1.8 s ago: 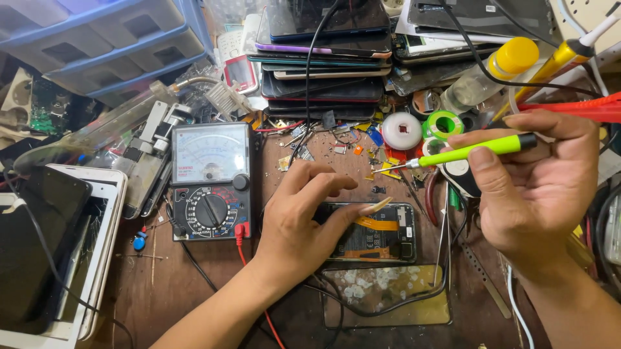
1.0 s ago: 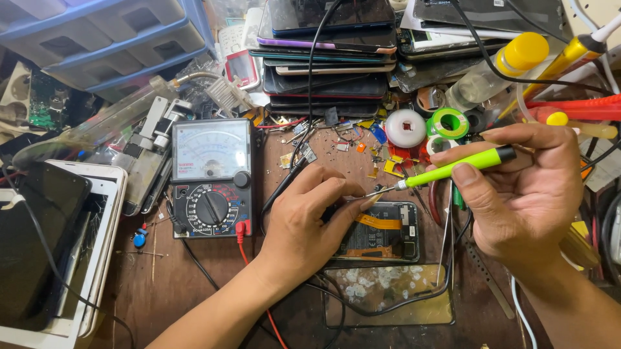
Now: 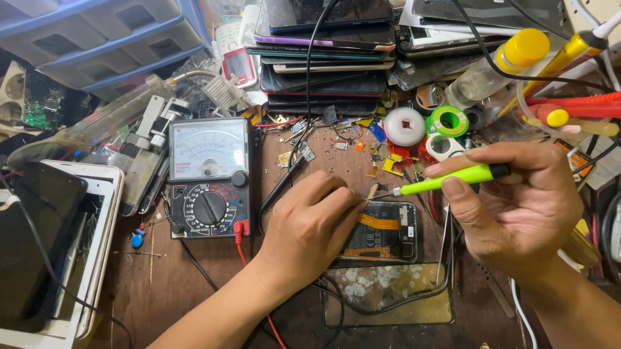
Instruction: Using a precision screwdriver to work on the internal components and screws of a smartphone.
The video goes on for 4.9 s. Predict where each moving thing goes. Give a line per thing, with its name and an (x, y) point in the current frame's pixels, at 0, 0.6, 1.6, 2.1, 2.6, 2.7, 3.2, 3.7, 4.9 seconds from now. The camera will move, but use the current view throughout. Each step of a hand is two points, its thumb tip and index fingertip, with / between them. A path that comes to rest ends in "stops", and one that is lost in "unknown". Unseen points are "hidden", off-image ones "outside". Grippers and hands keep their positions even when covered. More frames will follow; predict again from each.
lime green precision screwdriver: (444, 181) (436, 194) (454, 187) (448, 187) (448, 189) (447, 189) (444, 188) (438, 191) (439, 187)
left hand: (361, 198)/(350, 207) (363, 200)/(350, 216) (400, 285)/(404, 231) (399, 283)/(406, 231) (399, 282)/(406, 230) (398, 283)/(405, 230) (398, 283)/(405, 230) (399, 280)/(406, 232) (400, 259)/(406, 224)
right hand: (448, 178)/(483, 156) (427, 205)/(459, 158) (447, 196)/(480, 168) (436, 200)/(467, 170) (437, 200)/(468, 172) (436, 200)/(467, 173) (434, 202)/(463, 172) (439, 211)/(479, 182) (429, 202)/(471, 180)

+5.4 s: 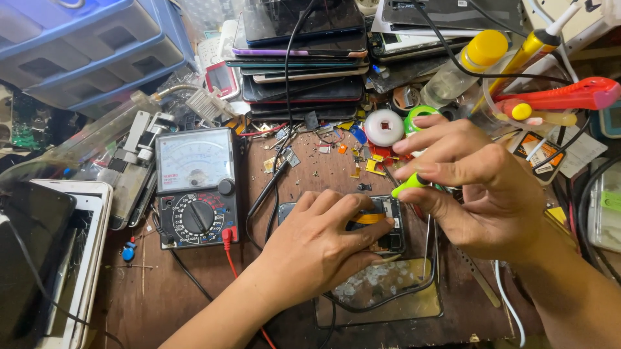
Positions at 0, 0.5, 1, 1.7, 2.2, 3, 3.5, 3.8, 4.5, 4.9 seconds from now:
lime green precision screwdriver: (409, 184) (405, 182) (409, 181) (411, 177) (389, 163) (361, 175) (367, 172) (401, 156) (401, 173) (399, 175)
left hand: (382, 255)/(389, 224) (379, 257)/(389, 224) (382, 256)/(388, 225) (378, 262)/(388, 224) (273, 181)/(299, 205) (232, 170)/(272, 196) (260, 165)/(283, 182) (331, 189)/(304, 154) (337, 193)/(322, 192) (335, 192)/(324, 194)
right hand: (404, 199)/(431, 177) (417, 190)/(433, 174) (407, 194)/(447, 171) (404, 193)/(434, 158) (394, 172)/(427, 151) (370, 189)/(396, 169) (381, 187)/(410, 165) (412, 157)/(461, 139) (414, 178)/(462, 150) (410, 180)/(441, 154)

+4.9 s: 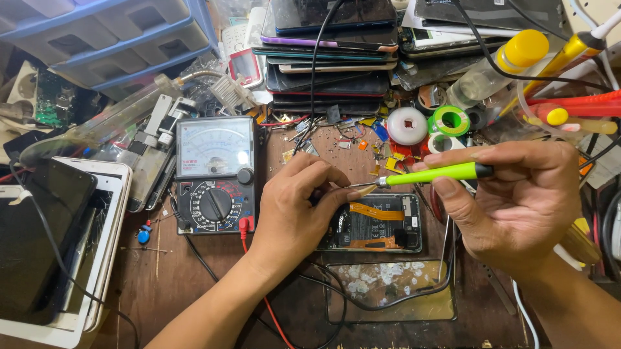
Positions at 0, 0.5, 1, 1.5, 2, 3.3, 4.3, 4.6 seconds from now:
lime green precision screwdriver: (425, 175) (429, 174) (427, 175) (426, 175) (426, 177) (473, 182) (454, 193) (450, 198)
left hand: (355, 189)/(344, 191) (351, 185)/(343, 187) (351, 185)/(343, 189) (351, 185)/(343, 190) (348, 185)/(342, 189) (381, 224)/(372, 231) (381, 230)/(376, 242) (380, 232)/(377, 242)
right hand: (437, 181)/(472, 157) (440, 178)/(472, 155) (436, 180)/(466, 160) (435, 180)/(470, 158) (433, 179)/(451, 162) (460, 192)/(520, 155) (441, 206)/(475, 171) (457, 209)/(480, 191)

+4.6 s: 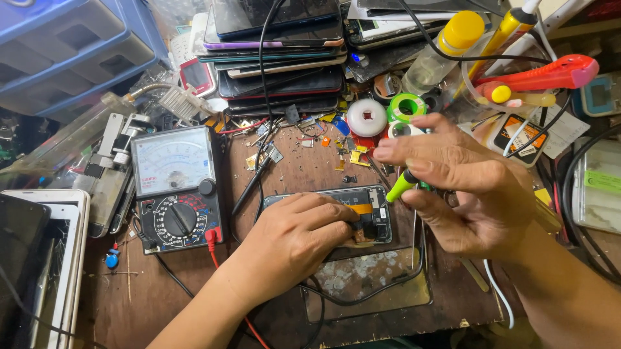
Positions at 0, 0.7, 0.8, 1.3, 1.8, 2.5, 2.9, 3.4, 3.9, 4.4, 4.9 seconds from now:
lime green precision screwdriver: (400, 187) (405, 193) (401, 195) (410, 191) (405, 192) (416, 200) (410, 179) (450, 178) (430, 192) (425, 195) (418, 200)
left hand: (346, 227)/(345, 237) (339, 222)/(343, 235) (338, 222)/(343, 234) (340, 224)/(343, 233) (342, 222)/(346, 235) (351, 230)/(347, 237) (356, 243)/(351, 240) (343, 220)/(336, 215) (343, 221)/(334, 217) (338, 211)/(335, 214) (335, 209)/(317, 221)
right hand: (410, 196)/(424, 177) (416, 212)/(438, 191) (412, 201)/(433, 187) (404, 207)/(446, 184) (408, 202)/(429, 178) (397, 219)/(434, 196) (391, 196)/(426, 156) (433, 184)/(515, 132) (409, 207)/(494, 162) (405, 210)/(490, 167) (401, 214)/(468, 173)

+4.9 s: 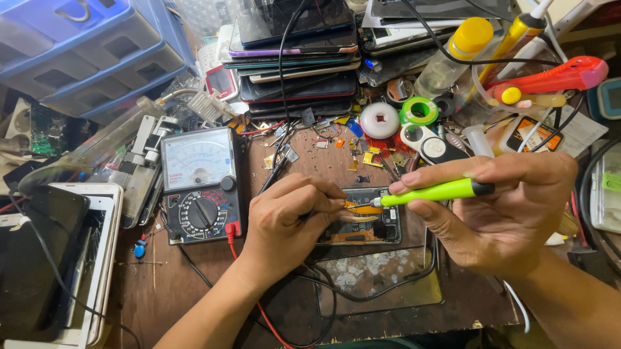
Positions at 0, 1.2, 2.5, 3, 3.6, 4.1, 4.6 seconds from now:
lime green precision screwdriver: (427, 194) (427, 194) (420, 198) (425, 193) (431, 176) (417, 186) (416, 186)
left hand: (347, 205)/(330, 216) (345, 205)/(332, 213) (346, 204)/(338, 205) (357, 213)/(352, 186) (373, 248)/(370, 228) stops
right hand: (411, 209)/(474, 167) (410, 210)/(478, 171) (403, 210)/(464, 171) (412, 203)/(469, 166) (411, 192)/(449, 153) (399, 201)/(427, 164) (399, 199)/(428, 164)

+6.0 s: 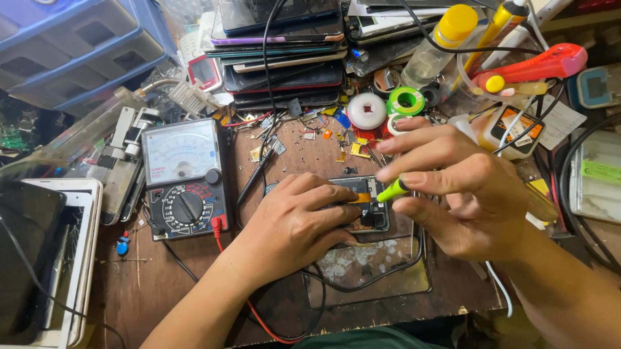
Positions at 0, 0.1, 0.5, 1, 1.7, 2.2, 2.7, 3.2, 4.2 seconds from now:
lime green precision screwdriver: (391, 192) (388, 192) (396, 189) (389, 196) (390, 194) (385, 198) (391, 189) (382, 165) (339, 164)
left hand: (359, 235)/(358, 215) (359, 235)/(359, 215) (360, 234)/(359, 215) (360, 234)/(359, 215) (360, 237)/(360, 215) (360, 234)/(359, 215) (361, 237)/(363, 215) (235, 183)/(270, 165) (238, 152)/(270, 159)
right hand: (404, 207)/(419, 184) (395, 201)/(415, 185) (390, 206)/(427, 183) (390, 206)/(406, 192) (382, 210)/(415, 191) (385, 209)/(401, 195) (379, 214)/(413, 179) (379, 180)/(401, 160) (345, 176)/(364, 159)

